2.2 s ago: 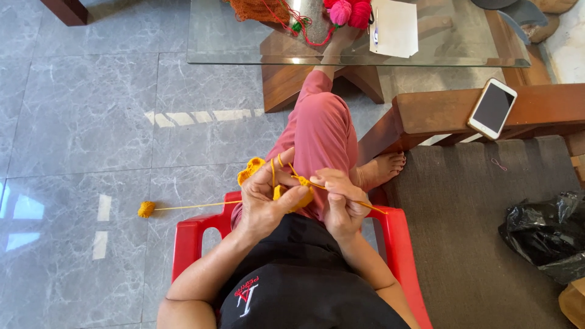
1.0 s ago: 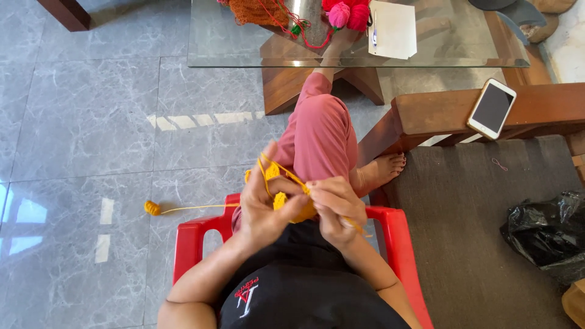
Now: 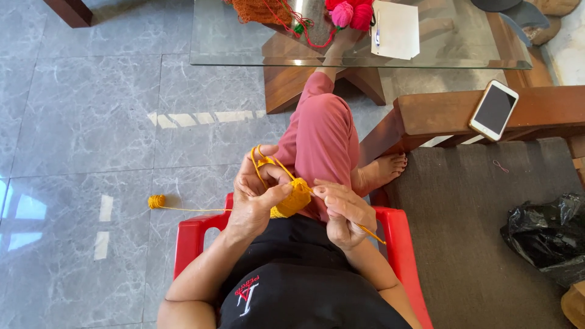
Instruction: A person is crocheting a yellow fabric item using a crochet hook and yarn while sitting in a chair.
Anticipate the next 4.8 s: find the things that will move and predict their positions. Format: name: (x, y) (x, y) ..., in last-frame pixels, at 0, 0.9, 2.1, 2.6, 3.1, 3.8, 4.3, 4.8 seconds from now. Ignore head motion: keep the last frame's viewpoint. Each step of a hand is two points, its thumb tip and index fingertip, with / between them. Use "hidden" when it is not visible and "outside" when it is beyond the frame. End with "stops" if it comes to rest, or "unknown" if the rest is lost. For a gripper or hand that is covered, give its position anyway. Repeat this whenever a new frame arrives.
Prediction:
gold crochet hook: (346, 218) (351, 224) (344, 225) (351, 199) (335, 202) (346, 189) (345, 213) (351, 205)
left hand: (290, 188)/(269, 144) (301, 194)/(266, 133) (288, 191)/(280, 148) (308, 195)/(276, 138) (307, 194)/(287, 146) (295, 189)/(281, 140) (287, 188)/(284, 146) (288, 192)/(287, 154)
right hand: (334, 212)/(328, 204) (334, 220)/(330, 211) (325, 220)/(322, 217) (343, 199)/(331, 193) (324, 201)/(316, 194) (342, 191)/(336, 187) (328, 209)/(323, 210) (341, 203)/(334, 204)

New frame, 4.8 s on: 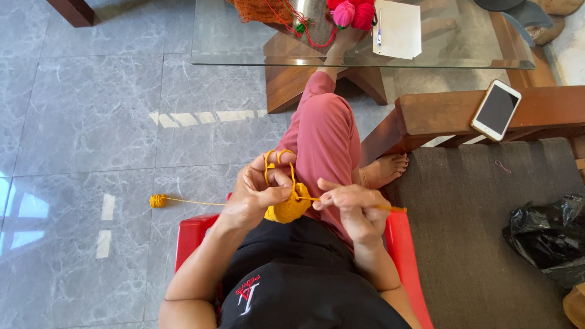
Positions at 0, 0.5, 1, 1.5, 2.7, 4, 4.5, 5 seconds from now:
yellow crochet piece: (289, 207) (301, 202) (305, 205) (306, 202) (324, 167) (297, 209) (286, 207) (286, 203)
gold crochet hook: (352, 204) (334, 196) (334, 191) (334, 198) (375, 142) (334, 183) (351, 170) (356, 183)
left hand: (289, 191)/(288, 153) (314, 201)/(269, 138) (314, 204)/(272, 134) (313, 202)/(270, 135) (336, 144)/(275, 59) (316, 184)/(278, 134) (312, 193)/(286, 127) (308, 186)/(289, 125)
right hand: (342, 202)/(335, 203) (320, 194)/(316, 190) (334, 191)/(328, 188) (324, 198)/(319, 191) (368, 139)/(355, 128) (329, 181)/(322, 172) (359, 168)/(345, 171) (347, 182)/(335, 181)

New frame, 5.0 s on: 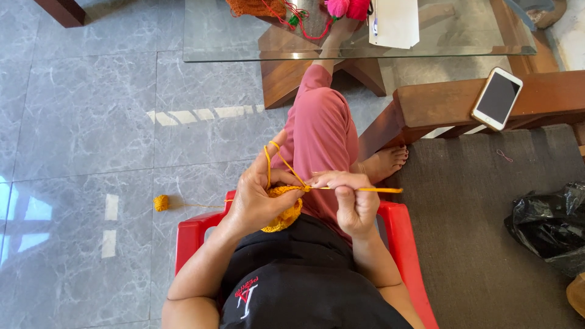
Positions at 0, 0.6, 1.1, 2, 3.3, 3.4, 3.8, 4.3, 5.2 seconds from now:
yellow crochet piece: (282, 210) (291, 208) (282, 211) (290, 206) (284, 212) (290, 214) (291, 203) (290, 201) (295, 210)
gold crochet hook: (353, 189) (328, 201) (357, 201) (318, 193) (351, 197) (331, 192) (344, 180) (350, 185) (341, 198)
left hand: (304, 191)/(282, 129) (316, 194)/(283, 132) (306, 192)/(290, 134) (307, 183)/(282, 134) (307, 190)/(298, 148) (315, 196)/(303, 148) (297, 186)/(256, 114) (284, 196)/(276, 125) (322, 201)/(294, 135)
right hand: (343, 188)/(331, 186) (315, 201)/(315, 189) (357, 203)/(344, 193) (305, 188)/(302, 181) (343, 192)/(329, 190) (325, 190)/(315, 185) (351, 178)/(338, 179) (355, 183)/(340, 185) (329, 202)/(323, 191)

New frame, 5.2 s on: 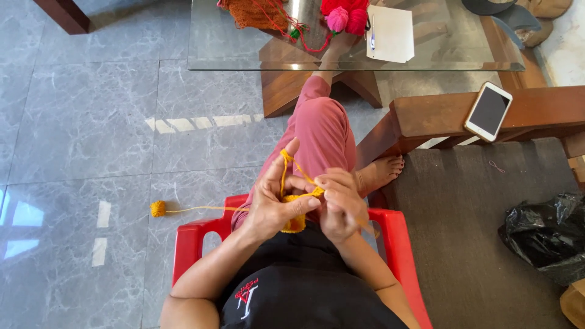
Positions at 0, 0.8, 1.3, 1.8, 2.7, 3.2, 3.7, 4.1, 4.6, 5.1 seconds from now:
yellow crochet piece: (295, 212) (285, 210) (285, 212) (299, 204) (285, 207) (287, 203) (293, 210) (284, 206) (292, 209) (293, 203)
gold crochet hook: (340, 201) (354, 204) (356, 198) (349, 180) (354, 184) (335, 212) (326, 198) (344, 197) (333, 186) (319, 198)
left hand: (322, 204)/(295, 140) (305, 194)/(290, 146) (300, 195)/(294, 152) (308, 191)/(311, 153) (303, 197)/(304, 171) (298, 183)/(299, 165) (307, 192)/(302, 156) (295, 187)/(291, 172) (314, 200)/(299, 164) (303, 191)/(273, 142)
right hand: (329, 205)/(323, 194) (351, 203)/(337, 196) (356, 199)/(340, 195) (358, 178)/(344, 176) (358, 182)/(343, 184) (317, 205)/(316, 195) (318, 206)/(312, 195) (341, 189)/(330, 193) (330, 187)/(316, 185) (307, 200)/(308, 194)

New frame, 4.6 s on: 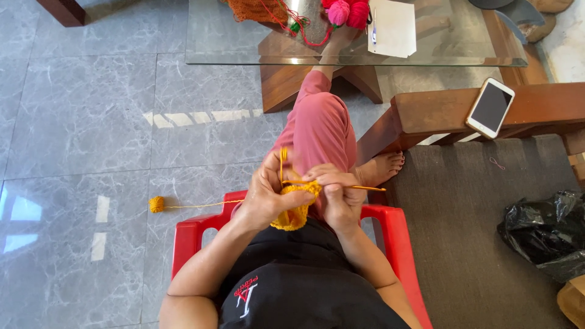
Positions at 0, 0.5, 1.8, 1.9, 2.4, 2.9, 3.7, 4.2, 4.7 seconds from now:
gold crochet hook: (335, 185) (320, 197) (347, 190) (345, 193) (322, 202) (349, 201) (357, 195) (344, 196) (324, 194)
left hand: (315, 198)/(300, 162) (304, 189)/(274, 139) (308, 192)/(287, 128) (305, 196)/(269, 126) (309, 197)/(263, 141) (304, 193)/(270, 132) (300, 191)/(284, 135) (313, 193)/(292, 140) (308, 194)/(281, 137)
right hand: (331, 186)/(317, 183) (308, 198)/(309, 192) (347, 190)/(335, 185) (341, 191)/(330, 187) (310, 198)/(310, 197) (338, 200)/(329, 191) (351, 193)/(341, 188) (334, 196)/(328, 187) (319, 200)/(312, 192)

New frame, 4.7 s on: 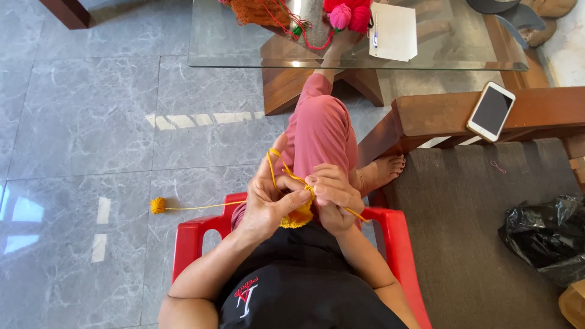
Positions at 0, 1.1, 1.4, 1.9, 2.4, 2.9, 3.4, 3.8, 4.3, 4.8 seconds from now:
yellow crochet piece: (297, 210) (284, 210) (287, 210) (284, 214) (298, 209) (291, 211) (288, 211) (286, 212) (286, 210) (290, 214)
gold crochet hook: (325, 195) (348, 210) (354, 202) (349, 209) (341, 194) (348, 187) stops
left hand: (310, 195)/(282, 138) (290, 190)/(286, 147) (302, 192)/(295, 145) (295, 202)/(299, 156) (316, 201)/(305, 152) (298, 190)/(297, 152) (292, 188)/(296, 154) (294, 190)/(298, 153) (299, 201)/(298, 153) (309, 203)/(305, 157)
right hand: (320, 201)/(313, 193) (340, 205)/(331, 200) (351, 202)/(343, 193) (339, 211)/(333, 206) (335, 198)/(325, 189) (347, 189)/(338, 185) (345, 186)/(337, 180) (347, 184)/(337, 180) (353, 183)/(344, 179) (349, 183)/(339, 180)

